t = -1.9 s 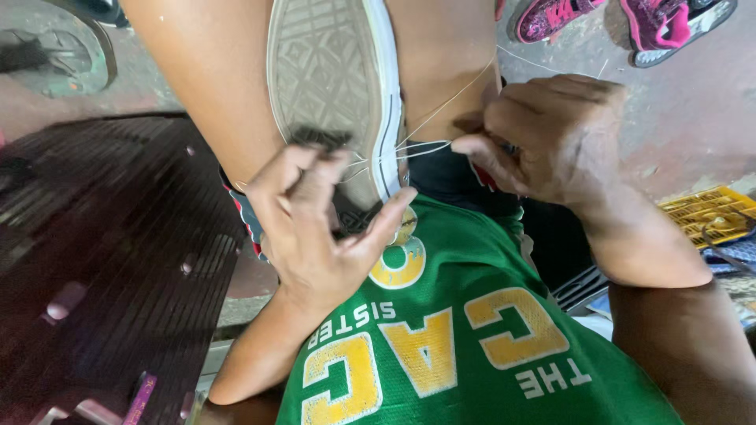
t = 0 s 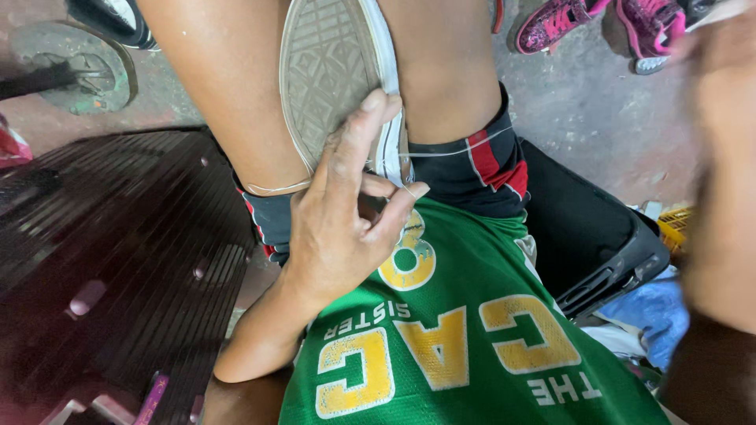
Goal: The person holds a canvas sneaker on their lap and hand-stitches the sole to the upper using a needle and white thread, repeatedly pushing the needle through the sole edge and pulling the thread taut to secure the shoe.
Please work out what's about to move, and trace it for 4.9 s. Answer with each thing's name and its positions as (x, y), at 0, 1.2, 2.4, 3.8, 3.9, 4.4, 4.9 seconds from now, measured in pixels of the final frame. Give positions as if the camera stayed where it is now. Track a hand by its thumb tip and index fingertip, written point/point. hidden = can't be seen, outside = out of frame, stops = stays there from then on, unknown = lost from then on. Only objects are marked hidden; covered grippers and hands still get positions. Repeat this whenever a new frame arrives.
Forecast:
brown canvas sneaker: (340, 94) (361, 105) (356, 114) stops
yellow-handled stitching awl: hidden (438, 148) (484, 169) (533, 102) (529, 106) (489, 122) (538, 118)
white thread: (413, 155) (356, 162) (373, 158) (384, 156) stops
left hand: (418, 190)/(362, 105) (324, 193)/(308, 178) (326, 192)/(275, 147) (358, 173)/(306, 168) (363, 170)/(293, 171) (338, 159)/(262, 177) (254, 128)/(232, 134)

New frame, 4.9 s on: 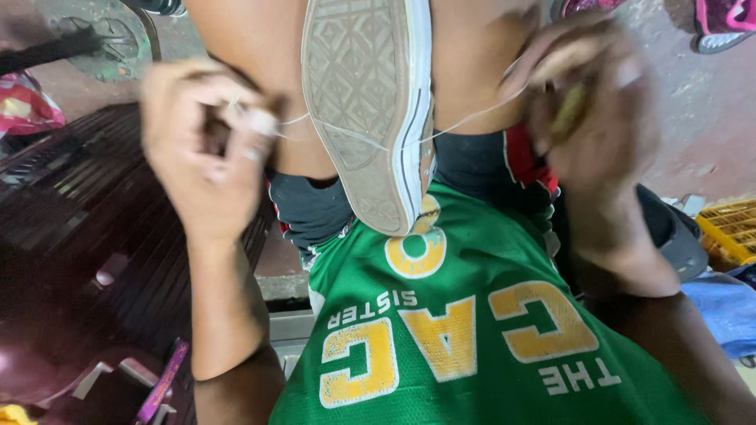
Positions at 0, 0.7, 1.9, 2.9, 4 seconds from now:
brown canvas sneaker: (367, 97) (354, 89) (362, 88) (372, 97) (376, 99)
yellow-handled stitching awl: (569, 106) (420, 141) (432, 127) (458, 124) (454, 131)
white thread: (395, 149) (377, 140) (377, 140) (377, 140) (369, 155)
left hand: (263, 110)/(242, 116) (389, 158)/(304, 80) (409, 165)/(310, 85) (387, 170)/(305, 107) (304, 169)/(318, 163)
right hand: (594, 61)/(561, 82) (435, 143)/(412, 123) (446, 127)/(430, 117) (422, 124)/(449, 122) (437, 132)/(443, 124)

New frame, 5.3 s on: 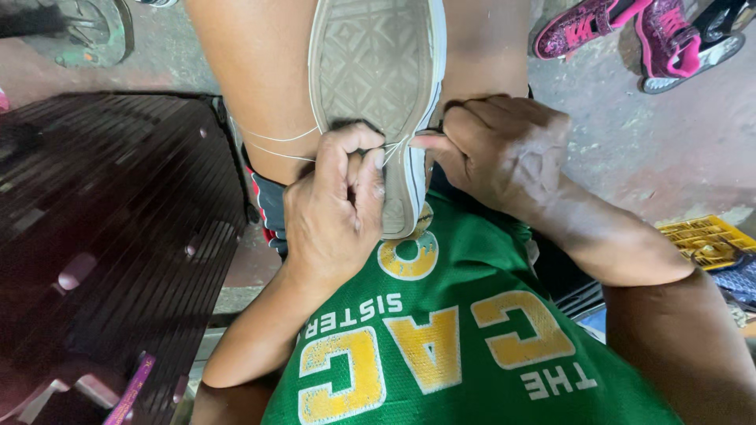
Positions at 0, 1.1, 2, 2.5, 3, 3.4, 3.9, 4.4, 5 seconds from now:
brown canvas sneaker: (377, 97) (375, 88) (378, 94) (373, 103) (377, 94) (381, 112) (380, 111) (380, 103) (379, 104)
yellow-handled stitching awl: (428, 137) (523, 149) (498, 175) hidden hidden hidden (454, 153) (451, 158) (445, 161)
white thread: (390, 146) (454, 148) (427, 171) (436, 149) (422, 149) (409, 150) (388, 151) (393, 144) (357, 135)
left hand: (377, 158)/(369, 140) (439, 163)/(446, 143) (449, 190)/(441, 101) (446, 196)/(422, 105) (448, 187)/(409, 95) (392, 179)/(368, 114) (297, 201)/(288, 188) (358, 159)/(270, 183) (167, 82)/(128, 105)
right hand: (412, 140)/(464, 132) (473, 152)/(524, 151) (445, 173)/(451, 163) unknown

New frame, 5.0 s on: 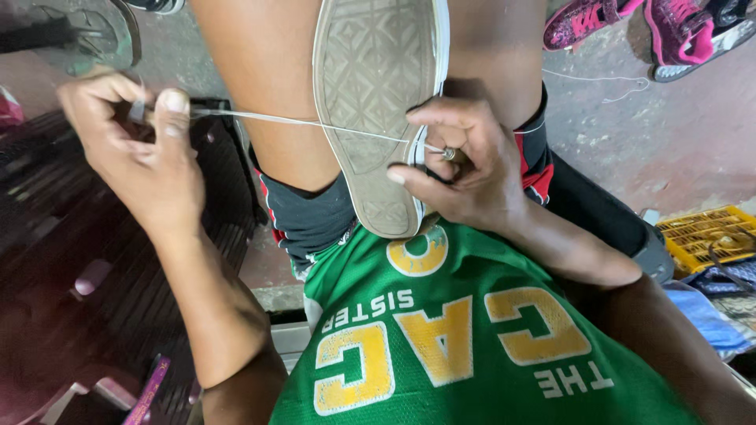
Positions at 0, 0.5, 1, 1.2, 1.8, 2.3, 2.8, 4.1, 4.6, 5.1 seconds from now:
yellow-handled stitching awl: (448, 153) (481, 155) (462, 147) (479, 157) (551, 99) (544, 76) (576, 117) (502, 117) (539, 111) (522, 110)
white thread: (360, 132) (393, 145) (388, 135) (395, 147) (407, 144) (408, 150) (398, 137) (423, 145) (423, 149) (413, 141)
left hand: (172, 87)/(135, 112) (371, 156)/(317, 163) (296, 104)/(267, 159) (326, 160)/(304, 172) (394, 151)/(296, 165) (362, 129)/(292, 156) (398, 199)/(307, 115) (416, 163)/(312, 90) (416, 162)/(316, 94) (418, 159)/(313, 86)
right hand: (394, 172)/(419, 109) (422, 222)/(473, 83) (399, 180)/(450, 82) (452, 166)/(463, 156) (549, 116)/(524, 139) (509, 92)/(504, 118) (632, 93)/(573, 75) (485, 125)/(484, 137) (528, 110)/(517, 138) (518, 80)/(513, 108)

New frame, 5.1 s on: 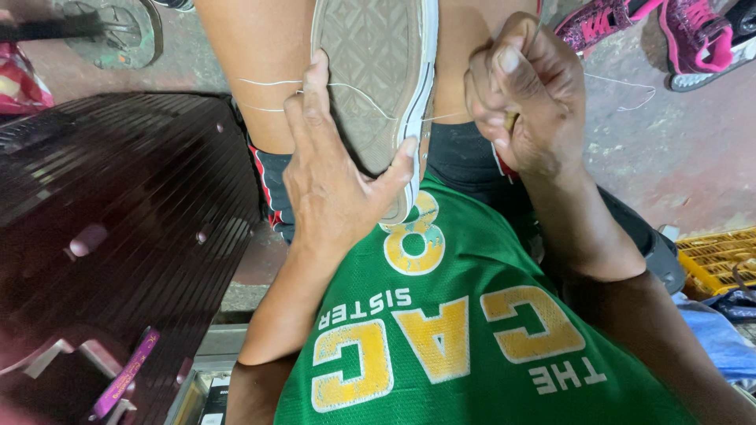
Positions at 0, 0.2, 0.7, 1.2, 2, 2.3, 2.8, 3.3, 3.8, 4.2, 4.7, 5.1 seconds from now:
yellow-handled stitching awl: (517, 89) (511, 104) (565, 69) (474, 107) (460, 118) (459, 116) (463, 116) (463, 125) (444, 125) (556, 98) (490, 115) (458, 123)
white thread: (404, 119) (387, 124) (389, 123) (394, 123) (386, 131) (384, 132) (382, 133) (382, 132) (386, 132) (399, 130) stops
left hand: (412, 144)/(303, 60) (357, 160)/(295, 100) (327, 141)/(280, 82) (337, 159)/(318, 138) (346, 201)/(285, 115) (318, 172)/(311, 171) (361, 217)/(306, 150) (299, 162)/(319, 156) (379, 146)/(312, 129) (384, 150)/(297, 136) (357, 122)/(295, 134) (343, 182)/(224, 93)
right hand: (512, 54)/(510, 88) (515, 55)/(506, 82) (508, 73)/(545, 22) (401, 172)/(461, 82) (392, 166)/(449, 107) (394, 168)/(446, 111) (393, 164)/(444, 108) (396, 179)/(437, 117) (378, 174)/(428, 115) (466, 126)/(474, 129) (493, 74)/(487, 94) (585, 107)/(546, 124)

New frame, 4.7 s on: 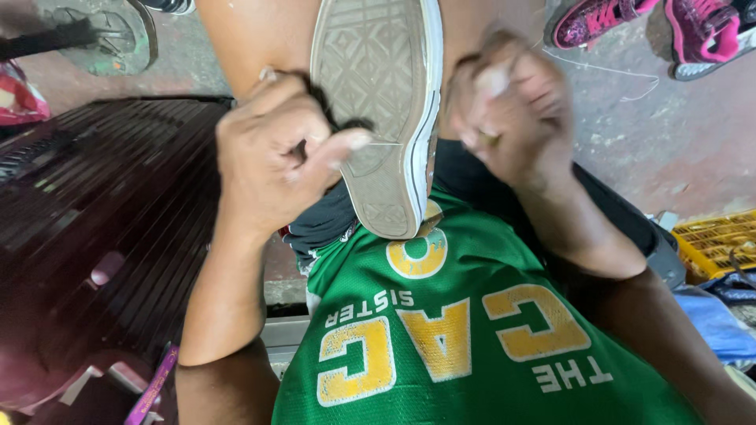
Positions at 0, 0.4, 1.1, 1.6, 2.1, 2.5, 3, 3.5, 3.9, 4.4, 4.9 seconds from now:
brown canvas sneaker: (377, 102) (377, 102) (369, 120) (366, 117) (370, 105) (368, 103) (369, 104) (371, 106) (372, 106) stops
yellow-handled stitching awl: (496, 124) (465, 133) (412, 148) (421, 146) (458, 135) (465, 131) (443, 137) (462, 129) (463, 124) (474, 133) (470, 127)
white thread: (399, 144) (403, 142) (387, 134) stops
left hand: (363, 133)/(301, 148) (352, 197)/(230, 114) (379, 187)/(310, 94) (387, 180)/(314, 92) (411, 169)/(322, 83) (410, 166)/(321, 83) (408, 151)/(310, 67) (411, 153)/(316, 72) stops
right hand: (500, 84)/(493, 102) (593, 115)/(552, 128) (425, 153)/(408, 135) (438, 151)/(413, 132) (453, 132)/(431, 117) (442, 123)/(429, 114) (446, 132)/(441, 126) (438, 125)/(439, 124) (428, 127)/(457, 126) (440, 128)/(470, 131) (433, 124)/(465, 127)

